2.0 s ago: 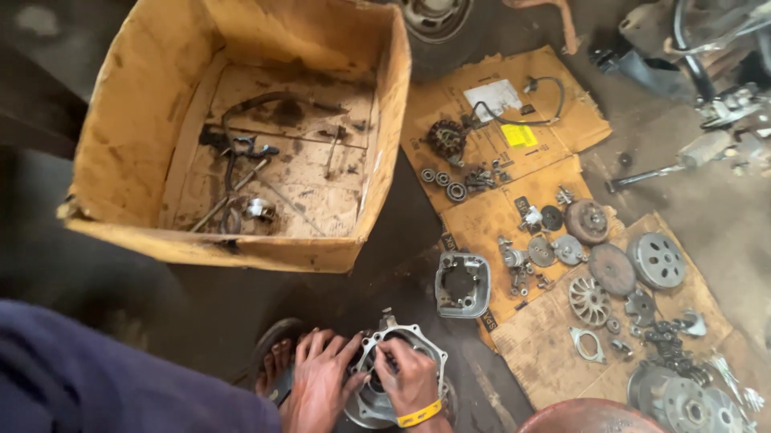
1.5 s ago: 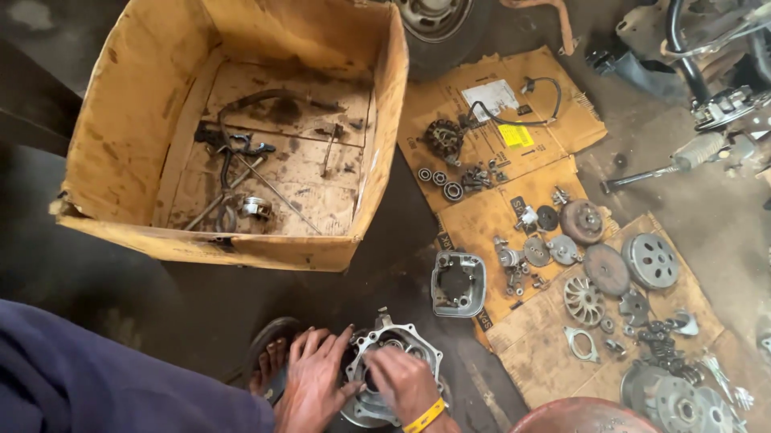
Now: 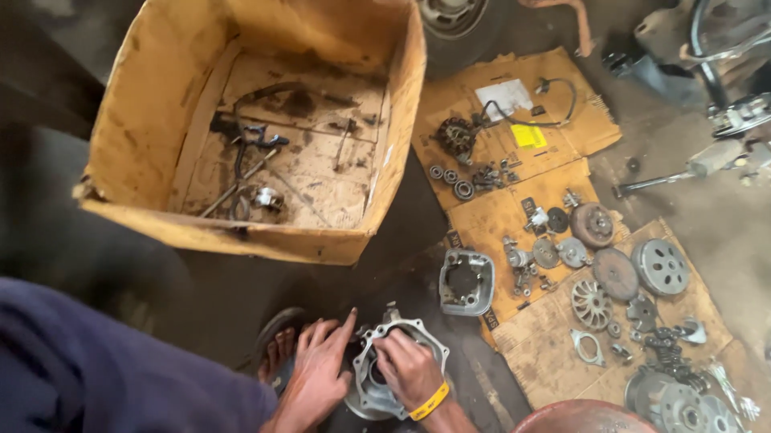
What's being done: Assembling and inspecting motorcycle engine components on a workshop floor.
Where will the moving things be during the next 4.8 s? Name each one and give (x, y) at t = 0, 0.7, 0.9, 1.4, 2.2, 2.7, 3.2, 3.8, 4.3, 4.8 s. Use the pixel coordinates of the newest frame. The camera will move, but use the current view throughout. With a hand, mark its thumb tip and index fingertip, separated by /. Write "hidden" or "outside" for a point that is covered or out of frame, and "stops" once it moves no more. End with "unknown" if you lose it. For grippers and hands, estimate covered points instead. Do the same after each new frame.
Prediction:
right hand: (378, 354)/(378, 345) (374, 392)/(367, 383) (379, 396)/(368, 387) (367, 384)/(363, 369) (366, 371)/(365, 368) (364, 372)/(365, 369) (364, 371)/(364, 368) (362, 370)/(362, 367) (361, 368)/(362, 367) (374, 364)/(376, 355)

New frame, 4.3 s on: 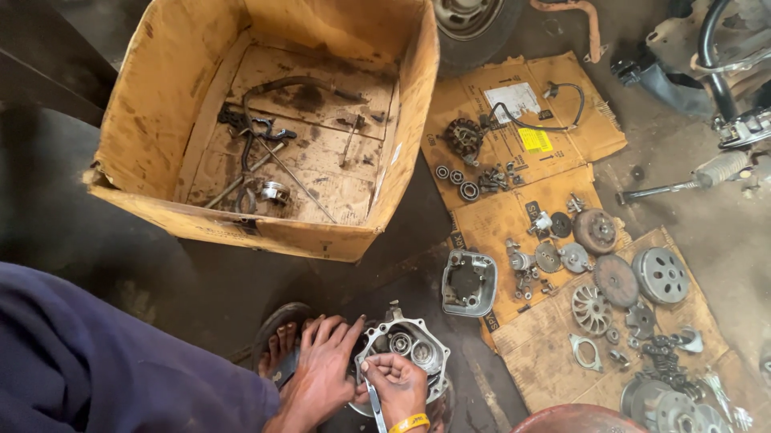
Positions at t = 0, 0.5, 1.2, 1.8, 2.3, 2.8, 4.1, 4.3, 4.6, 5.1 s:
silver engine crankcase housing: (401, 364) (395, 369) (390, 380) (390, 380) (390, 380) (390, 380) hidden hidden hidden hidden
left hand: (349, 379)/(359, 316) (349, 372)/(361, 319) (415, 426)/(412, 410) (347, 407)/(343, 396) (515, 306)/(509, 292) (480, 181)/(475, 193) (429, 284)/(455, 241) (436, 292)/(464, 244) (437, 298)/(467, 249) (432, 306)/(462, 255)
right hand: (365, 364)/(366, 363) (380, 360)/(382, 352) outside/(444, 427) unknown

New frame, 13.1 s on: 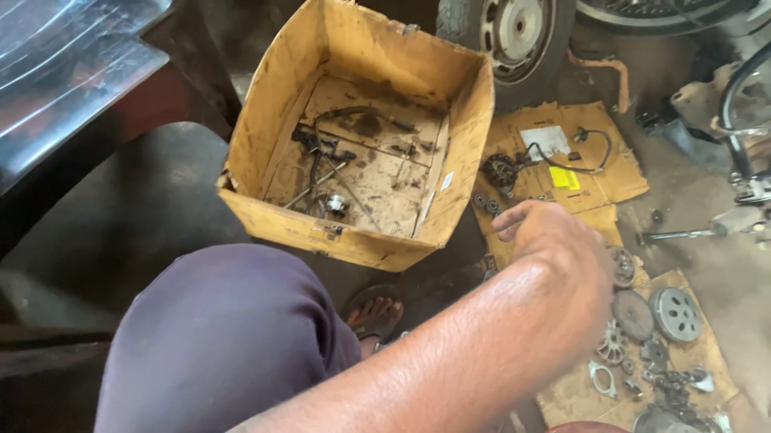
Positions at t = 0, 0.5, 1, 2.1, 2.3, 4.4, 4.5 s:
left hand: (542, 351)/(551, 293) (553, 351)/(562, 291) (542, 343)/(562, 286) (564, 358)/(585, 299) (569, 360)/(586, 302) (591, 365)/(595, 311) (584, 368)/(594, 314)

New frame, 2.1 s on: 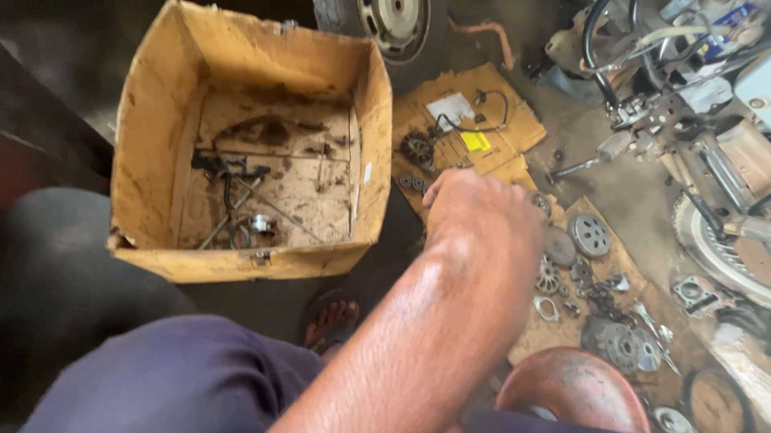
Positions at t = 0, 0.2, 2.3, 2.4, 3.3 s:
left hand: (488, 314)/(498, 251) (493, 315)/(499, 254) (511, 314)/(508, 260) (506, 318)/(508, 263) (510, 310)/(511, 257)

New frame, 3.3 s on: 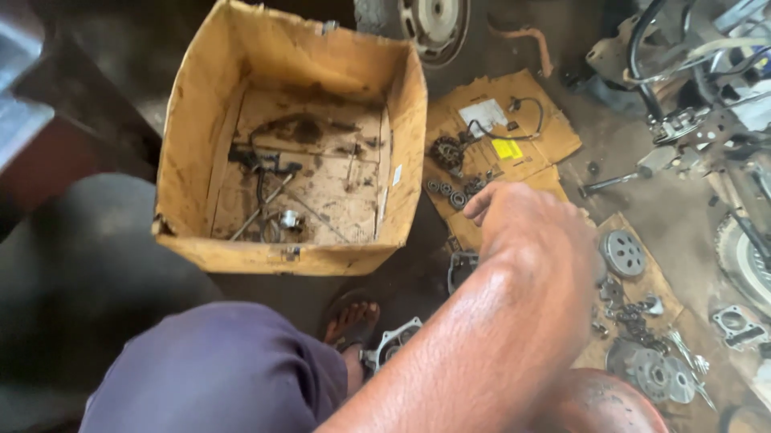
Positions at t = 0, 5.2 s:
left hand: (541, 315)/(543, 264) (499, 246)/(509, 221)
right hand: outside/(429, 408) (477, 366)/(472, 363)

